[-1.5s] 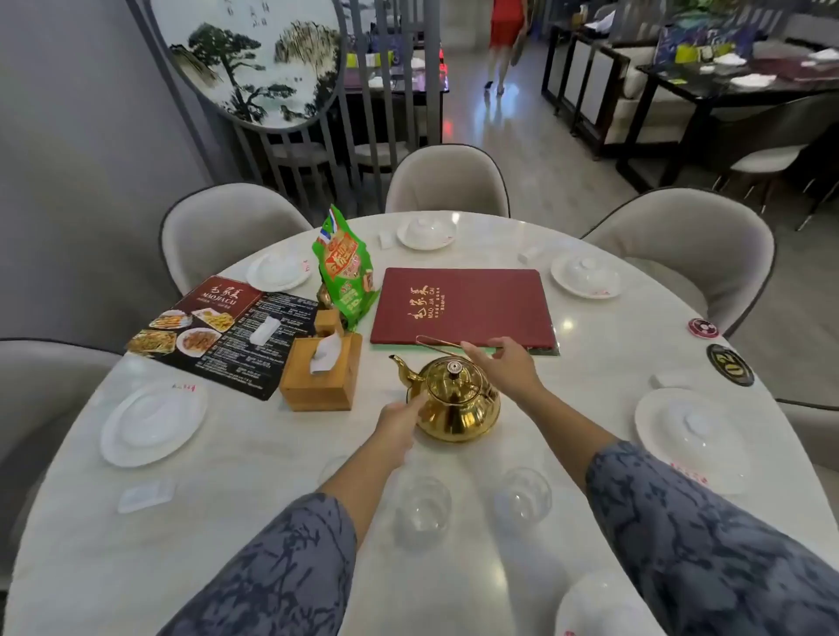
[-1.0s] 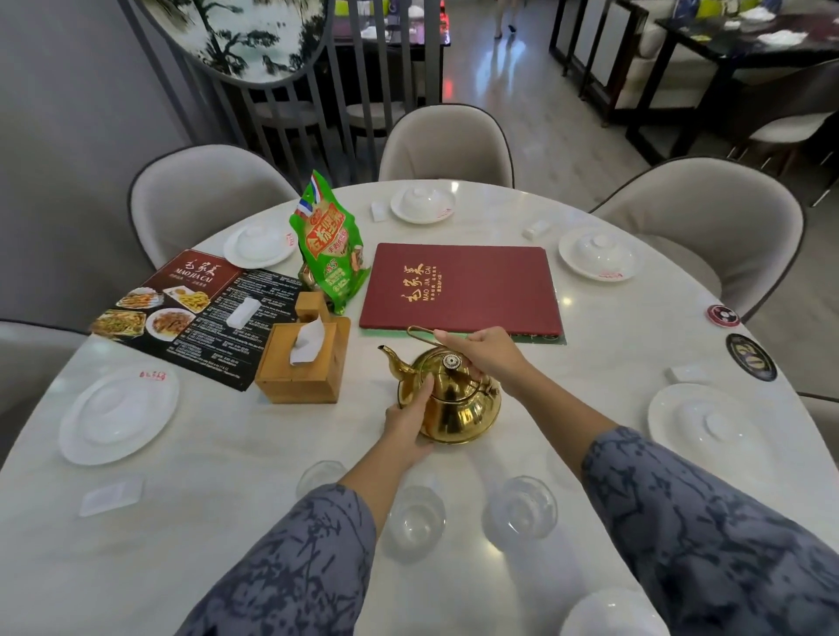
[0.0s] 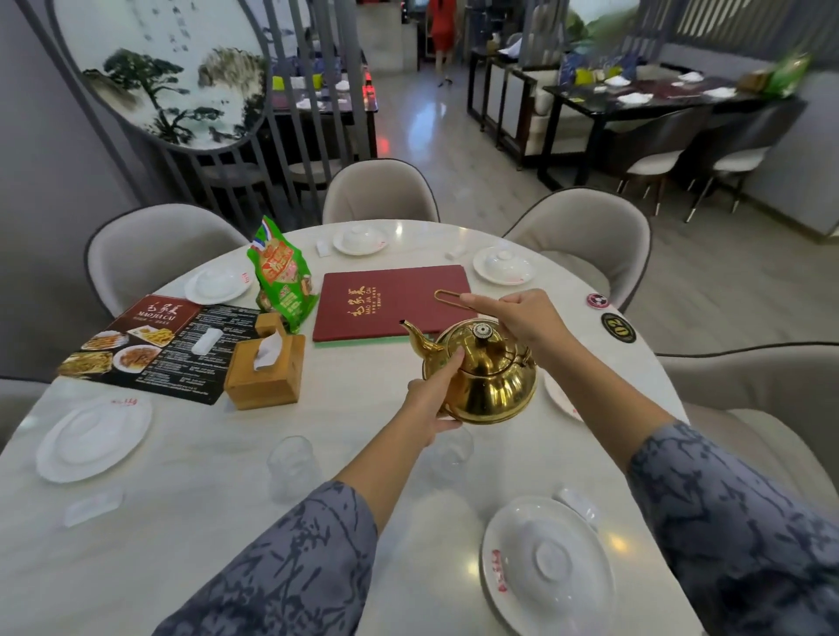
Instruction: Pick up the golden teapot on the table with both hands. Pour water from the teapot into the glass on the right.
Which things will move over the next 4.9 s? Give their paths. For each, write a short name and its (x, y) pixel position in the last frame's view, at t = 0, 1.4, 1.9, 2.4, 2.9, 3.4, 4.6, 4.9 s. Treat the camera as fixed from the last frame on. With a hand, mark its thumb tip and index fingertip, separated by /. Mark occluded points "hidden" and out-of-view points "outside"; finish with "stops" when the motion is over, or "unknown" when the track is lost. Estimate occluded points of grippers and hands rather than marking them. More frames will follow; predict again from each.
golden teapot: (482, 370) (591, 438) (595, 432) (600, 423) (604, 420) (606, 417) (592, 431) (591, 438)
left hand: (468, 346)/(444, 377) (574, 407)/(558, 437) (572, 400)/(565, 434) (574, 392)/(564, 428) (574, 392)/(568, 428) (575, 390)/(573, 426) (574, 398)/(559, 428) (576, 405)/(560, 430)
right hand: (463, 296)/(505, 323) (555, 355)/(578, 376) (546, 350)/(568, 363) (550, 341)/(574, 349) (549, 339)/(572, 347) (544, 337)/(569, 345) (551, 348)/(575, 364) (562, 353)/(579, 381)

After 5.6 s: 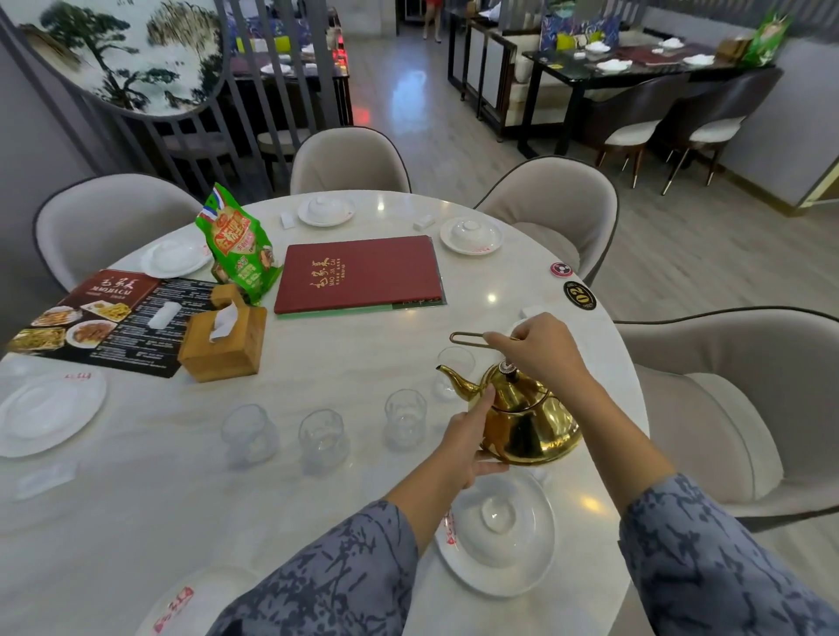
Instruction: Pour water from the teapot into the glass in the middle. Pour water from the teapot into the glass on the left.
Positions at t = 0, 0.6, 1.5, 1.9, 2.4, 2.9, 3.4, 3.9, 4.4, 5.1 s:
golden teapot: (523, 416) (504, 426) (510, 411) (513, 410) (511, 412) (505, 414) (498, 427) (503, 433) (471, 442) (404, 478)
left hand: (498, 385)/(486, 409) (475, 401)/(475, 430) (475, 394)/(483, 422) (476, 392)/(485, 422) (475, 396)/(485, 425) (470, 399)/(479, 428) (473, 404)/(473, 427) (484, 404)/(475, 426) (445, 409)/(434, 431) (375, 443)/(379, 465)
right hand: (487, 332)/(511, 363) (441, 353)/(465, 370) (431, 346)/(456, 350) (430, 344)/(455, 348) (433, 348)/(455, 351) (427, 352)/(448, 356) (439, 355)/(462, 370) (465, 352)/(495, 381) (428, 354)/(453, 385) (340, 386)/(345, 394)

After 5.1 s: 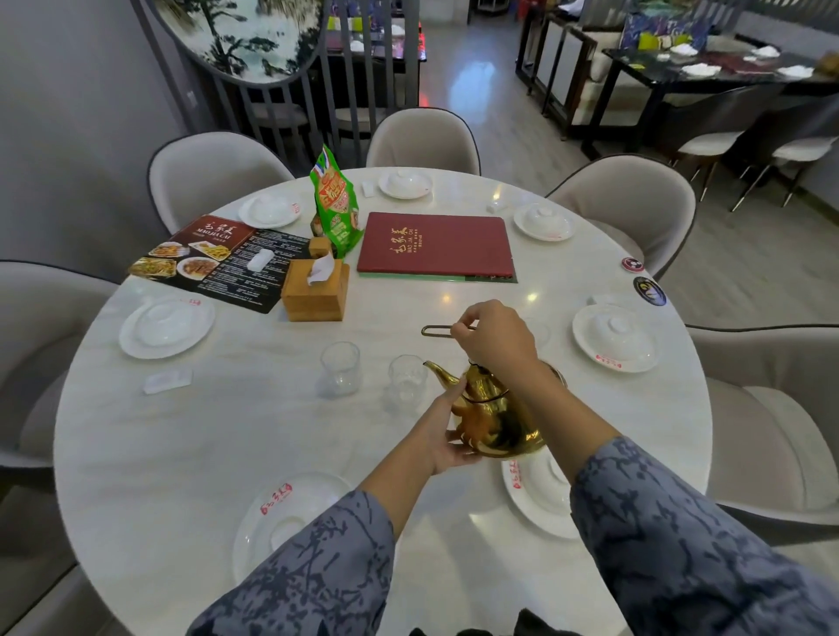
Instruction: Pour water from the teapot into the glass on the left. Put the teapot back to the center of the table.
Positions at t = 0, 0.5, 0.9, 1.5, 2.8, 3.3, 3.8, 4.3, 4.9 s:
golden teapot: (501, 412) (487, 402) (489, 400) (497, 392) (491, 403) (478, 419) (474, 415) (432, 400) (401, 383)
left hand: (477, 379)/(468, 403) (464, 374)/(464, 402) (465, 372)/(467, 403) (465, 365)/(471, 398) (465, 375)/(468, 406) (461, 385)/(454, 410) (453, 377)/(440, 399) (405, 361)/(405, 390) (375, 352)/(382, 386)
right hand: (457, 323)/(457, 332) (434, 320)/(440, 333) (432, 318)/(439, 328) (432, 311)/(441, 319) (437, 321)/(442, 328) (453, 330)/(451, 338) (452, 323)/(457, 344) (391, 301)/(387, 305) (348, 298)/(346, 306)

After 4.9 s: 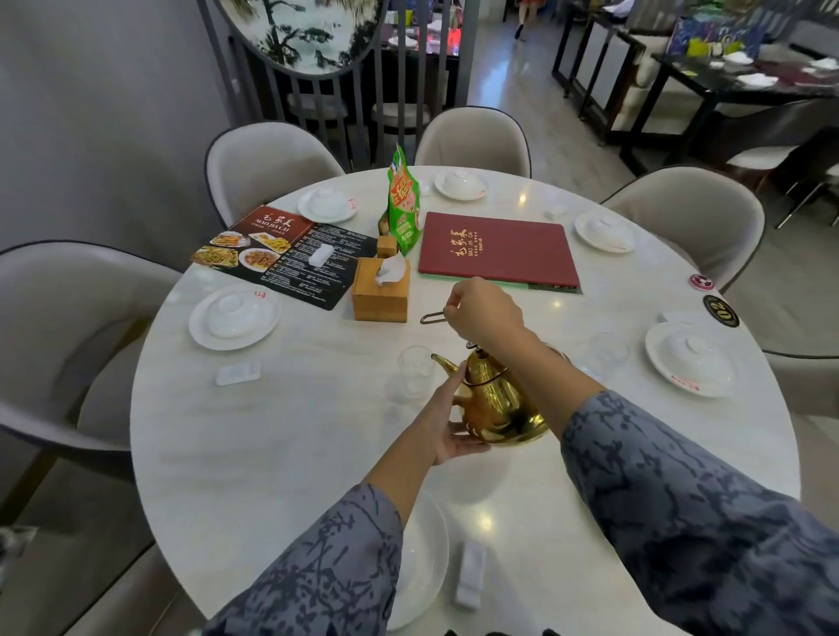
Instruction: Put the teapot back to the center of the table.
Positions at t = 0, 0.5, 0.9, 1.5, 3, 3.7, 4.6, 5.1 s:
golden teapot: (502, 397) (506, 385) (508, 380) (513, 378) (508, 396) (524, 365) (515, 298) (504, 298)
left hand: (477, 363)/(473, 397) (472, 356)/(474, 387) (473, 352)/(477, 384) (479, 354)/(483, 386) (483, 361)/(475, 390) (500, 329)/(474, 354) (502, 283)/(484, 303) (497, 284)/(482, 305)
right hand: (452, 306)/(448, 314) (447, 300)/(445, 306) (441, 297)/(441, 298) (443, 300)/(442, 297) (462, 303)/(461, 313) (510, 273)/(520, 305) (519, 242)/(535, 264) (505, 248)/(513, 268)

